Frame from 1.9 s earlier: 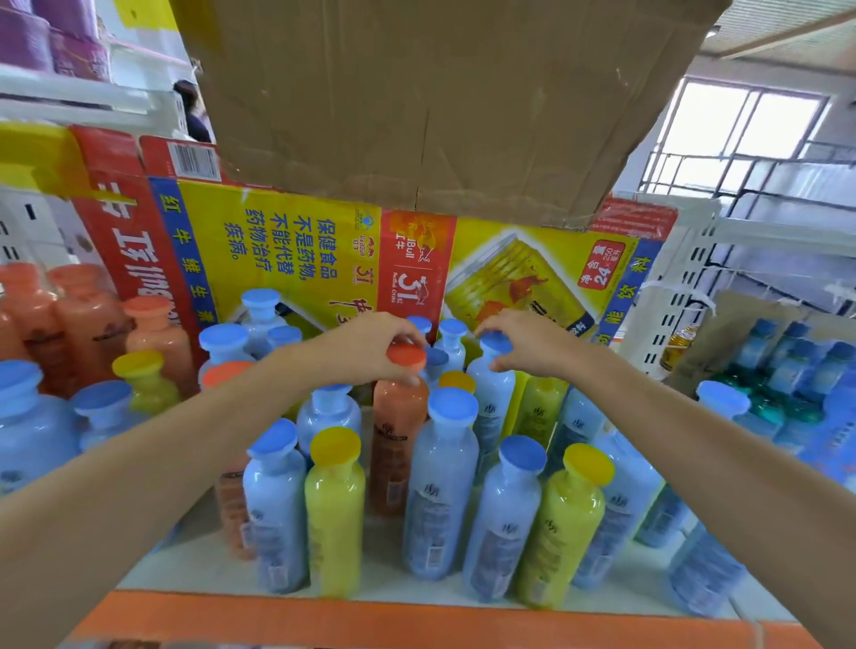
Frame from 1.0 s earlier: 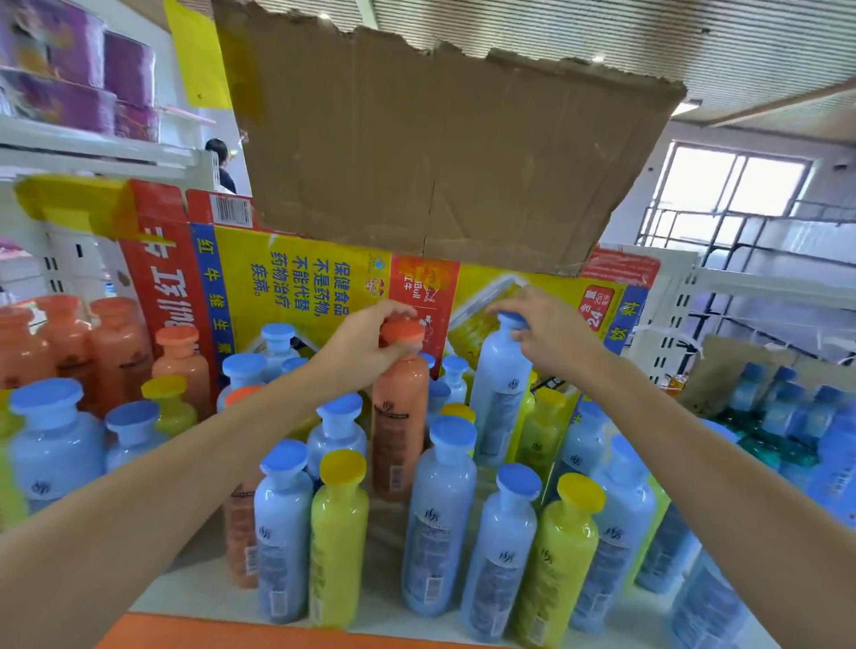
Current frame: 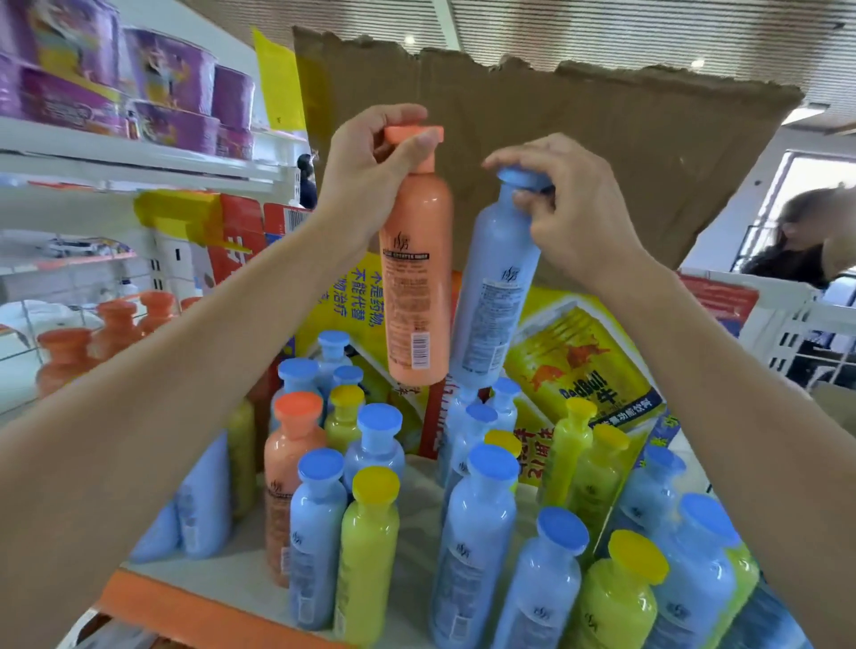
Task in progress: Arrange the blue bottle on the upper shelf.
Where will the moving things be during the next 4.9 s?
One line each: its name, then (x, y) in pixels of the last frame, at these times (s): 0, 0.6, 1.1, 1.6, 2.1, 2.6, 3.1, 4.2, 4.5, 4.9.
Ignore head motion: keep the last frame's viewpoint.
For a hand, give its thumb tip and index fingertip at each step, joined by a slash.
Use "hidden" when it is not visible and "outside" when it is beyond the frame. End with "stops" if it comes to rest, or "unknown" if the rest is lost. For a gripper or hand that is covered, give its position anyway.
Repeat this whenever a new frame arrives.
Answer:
large orange bottle: (416, 261) (276, 250) (247, 238) (238, 253) (217, 229) (135, 235) (120, 314) (124, 356) (44, 337) (44, 337)
large blue bottle: (494, 284) (383, 316) (363, 352) (359, 368) (358, 364) (344, 364) stops
orange bottle: (244, 364) (244, 364) (244, 364) (244, 364) (244, 364) (244, 364) (236, 364) (221, 364) stops
left hand: (433, 132)/(425, 114) (289, 137)/(277, 116) (265, 140)/(261, 123) (262, 168)/(262, 151) (231, 135)/(229, 119) (151, 146)/(145, 125) (157, 266)/(148, 239) (139, 335)/(149, 314) (89, 330)/(111, 318) (109, 401)/(128, 370)
right hand: (531, 196)/(482, 163) (411, 250)/(367, 232) (381, 321)/(360, 305) (369, 356)/(352, 338) (359, 350)/(349, 324) (274, 318)/(264, 294) (216, 336)/(216, 315) (215, 345)/(214, 325) (217, 346)/(218, 321) (224, 355)/(221, 323)

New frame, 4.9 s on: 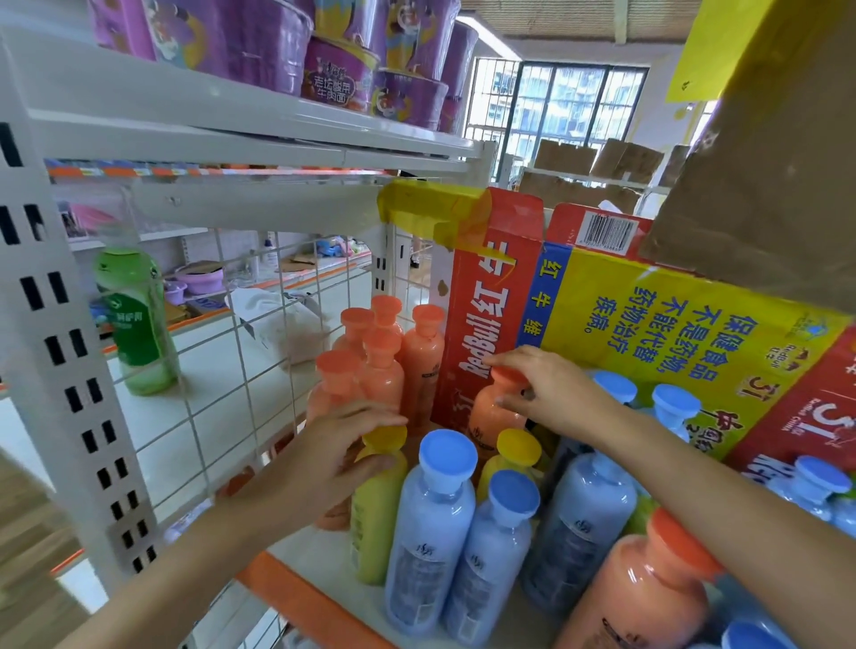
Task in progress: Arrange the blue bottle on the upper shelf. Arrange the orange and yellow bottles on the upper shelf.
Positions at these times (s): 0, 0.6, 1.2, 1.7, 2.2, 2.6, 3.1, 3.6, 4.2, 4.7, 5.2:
orange bottle: (496, 415) (487, 416) (412, 404) (404, 400) (411, 417) (411, 417) hidden hidden hidden hidden hidden
yellow bottle: (377, 506) (354, 480) (282, 518) (281, 511) (294, 546) outside hidden hidden outside outside outside
left hand: (405, 460)/(418, 420) (367, 420)/(372, 384) (301, 463)/(310, 407) (300, 458)/(309, 413) (320, 491)/(346, 422) unknown
right hand: (489, 394)/(478, 350) (487, 392)/(469, 365) (422, 361)/(410, 338) (414, 355)/(407, 318) (507, 390)/(506, 334) (796, 605)/(784, 499) unknown

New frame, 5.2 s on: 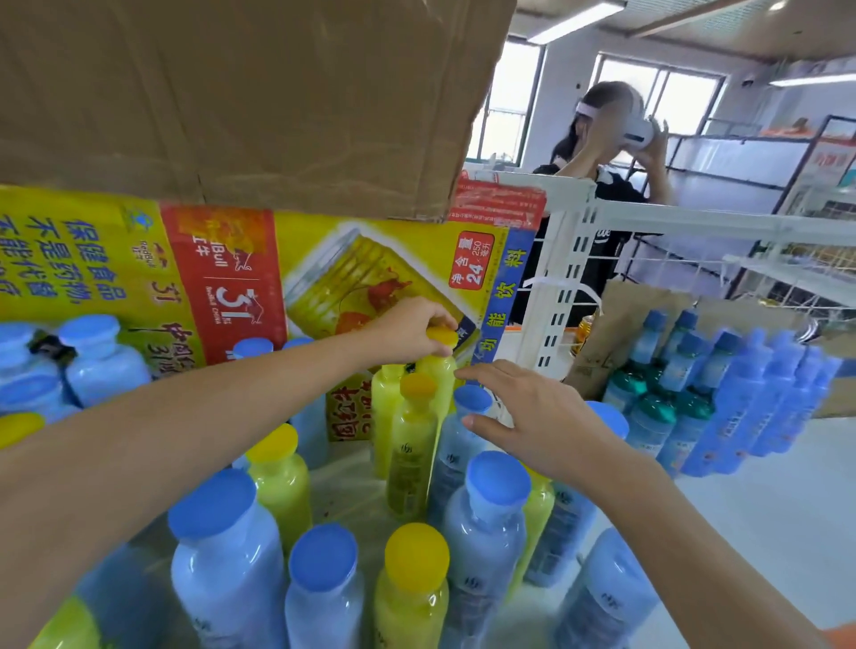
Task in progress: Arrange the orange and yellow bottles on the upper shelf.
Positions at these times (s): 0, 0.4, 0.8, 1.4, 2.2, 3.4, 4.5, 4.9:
yellow bottle: (437, 372) (438, 383) (438, 390) hidden hidden hidden (379, 364) (379, 364)
small blue bottle: (459, 448) (459, 448) (459, 448) (461, 446) (480, 417) (285, 278) outside (136, 387)
large blue bottle: (564, 515) (564, 515) (564, 515) (575, 502) (586, 485) (440, 300) outside (50, 272)
left hand: (456, 352)/(457, 325) (448, 367)/(451, 341) (448, 358)/(444, 334) (489, 396)/(505, 380) (502, 376)/(511, 350) (296, 120)/(296, 94) outside/(18, 116) (183, 303)/(205, 277)
right hand: (455, 407)/(445, 360) (470, 404)/(463, 359) (522, 401)/(517, 355) (569, 418)/(565, 373) (583, 393)/(567, 351) (423, 144)/(377, 95) (149, 122)/(93, 72) (243, 145)/(199, 99)

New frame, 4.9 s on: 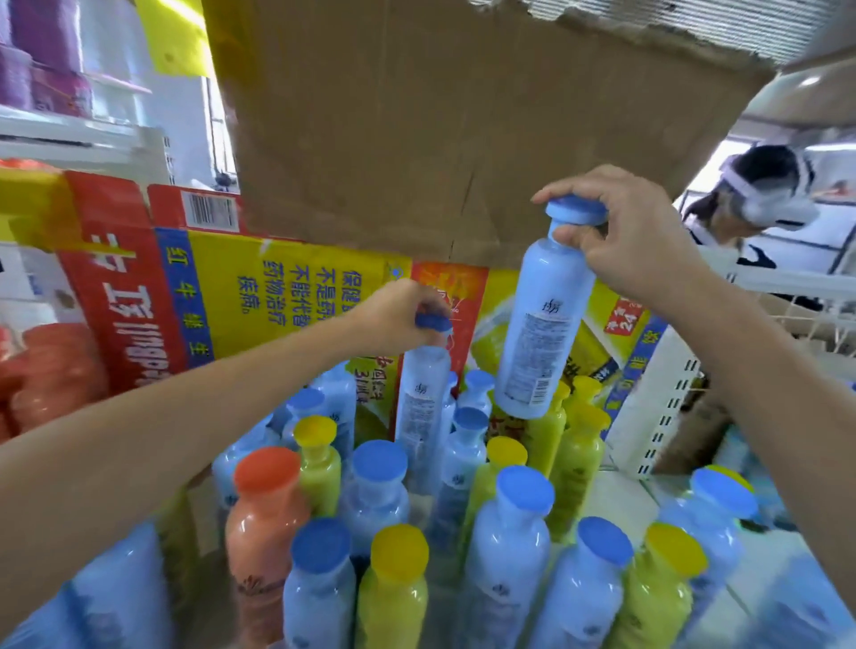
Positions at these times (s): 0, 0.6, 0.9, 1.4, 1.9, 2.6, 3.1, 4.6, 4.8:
small blue bottle: (421, 399) (430, 451) (432, 447) (427, 431) stops
large blue bottle: (546, 314) (546, 336) (543, 326) (466, 286) (370, 370) (357, 422) (361, 427) (347, 434) (347, 434)
yellow bottle: (175, 542) (175, 542) (175, 542) (175, 542) (175, 542) (175, 542) (175, 542) (130, 432) (125, 377)
yellow bottle: (317, 466) (317, 466) (317, 466) (317, 466) (317, 466) (317, 466) (317, 466) (303, 406) (302, 370)
left hand: (438, 336)/(448, 317) (442, 413)/(451, 389) (449, 400)/(452, 379) (318, 326)/(327, 306) (226, 361)/(238, 332) (200, 390)/(216, 362) (206, 396)/(223, 369) (161, 363)/(189, 325) (165, 289)/(185, 259)
right hand: (555, 230)/(529, 200) (549, 255)/(527, 233) (547, 244)/(526, 220) (482, 203)/(457, 173) (362, 319)/(346, 288) (347, 403)/(338, 376) (352, 403)/(335, 371) (320, 351)/(286, 335) (313, 291)/(288, 276)

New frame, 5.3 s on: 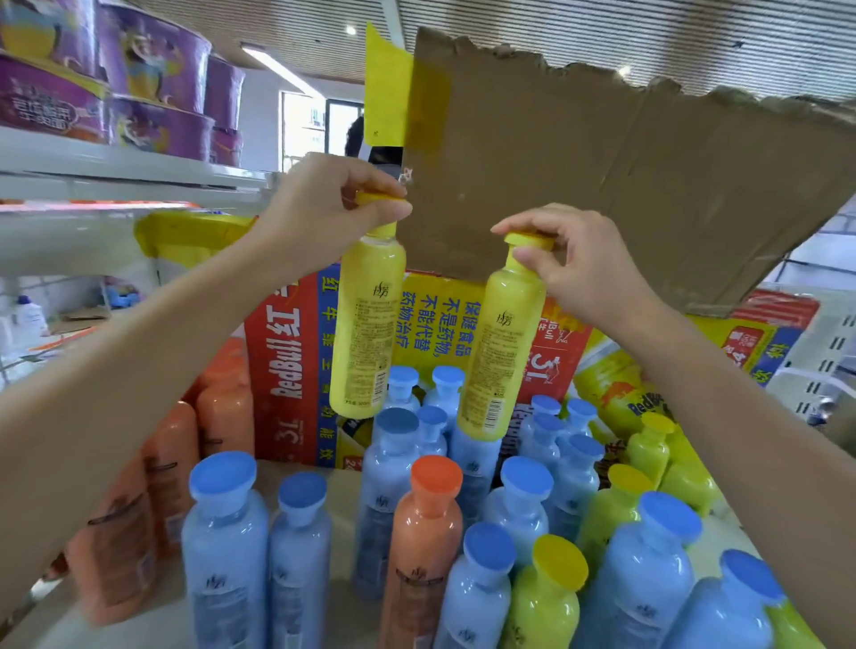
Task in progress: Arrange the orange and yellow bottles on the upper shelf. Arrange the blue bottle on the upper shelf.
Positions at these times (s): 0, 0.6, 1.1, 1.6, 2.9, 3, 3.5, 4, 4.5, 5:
yellow bottle: (368, 310) (576, 332) (754, 353) (806, 379) (733, 479) (732, 479) (760, 474) hidden hidden hidden
yellow bottle: (502, 341) (702, 368) outside outside (772, 516) (772, 517) (781, 512) hidden hidden hidden
left hand: (408, 202)/(413, 184) (610, 231)/(615, 216) (783, 261)/(784, 247) (831, 315)/(826, 298) (740, 462)/(736, 440) (738, 457)/(737, 444) (753, 434)/(749, 420) outside outside outside
right hand: (513, 250)/(490, 232) (716, 275)/(687, 251) outside/(838, 283) (847, 372)/(828, 349) (754, 495)/(737, 459) (754, 495)/(734, 459) (814, 473)/(795, 453) outside outside outside

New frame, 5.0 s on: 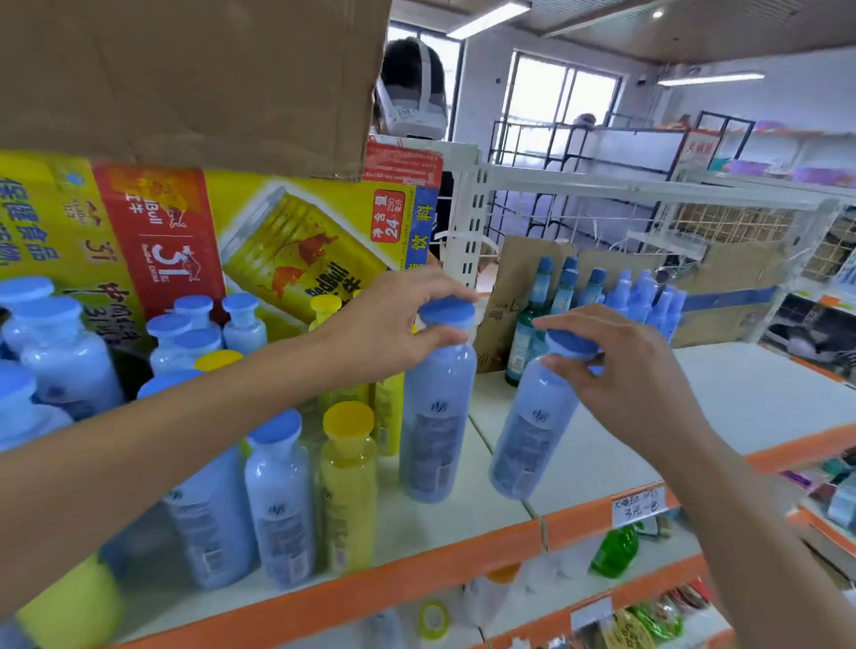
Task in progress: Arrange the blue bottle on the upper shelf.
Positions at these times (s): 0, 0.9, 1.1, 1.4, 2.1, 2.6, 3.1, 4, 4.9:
large blue bottle: (436, 404) outside outside outside outside (17, 189) (43, 229) outside outside
small blue bottle: (536, 419) outside outside outside (10, 186) (206, 254) (231, 323) (207, 307) hidden
left hand: (473, 331)/(483, 295) (170, 572)/(271, 455) outside/(13, 448) outside outside outside (13, 60)/(23, 37) outside outside
right hand: (540, 351)/(526, 318) (349, 522)/(305, 465) (149, 527)/(125, 456) outside outside (192, 177)/(179, 149) (221, 313)/(219, 292) (183, 297)/(187, 287) (50, 324)/(56, 311)

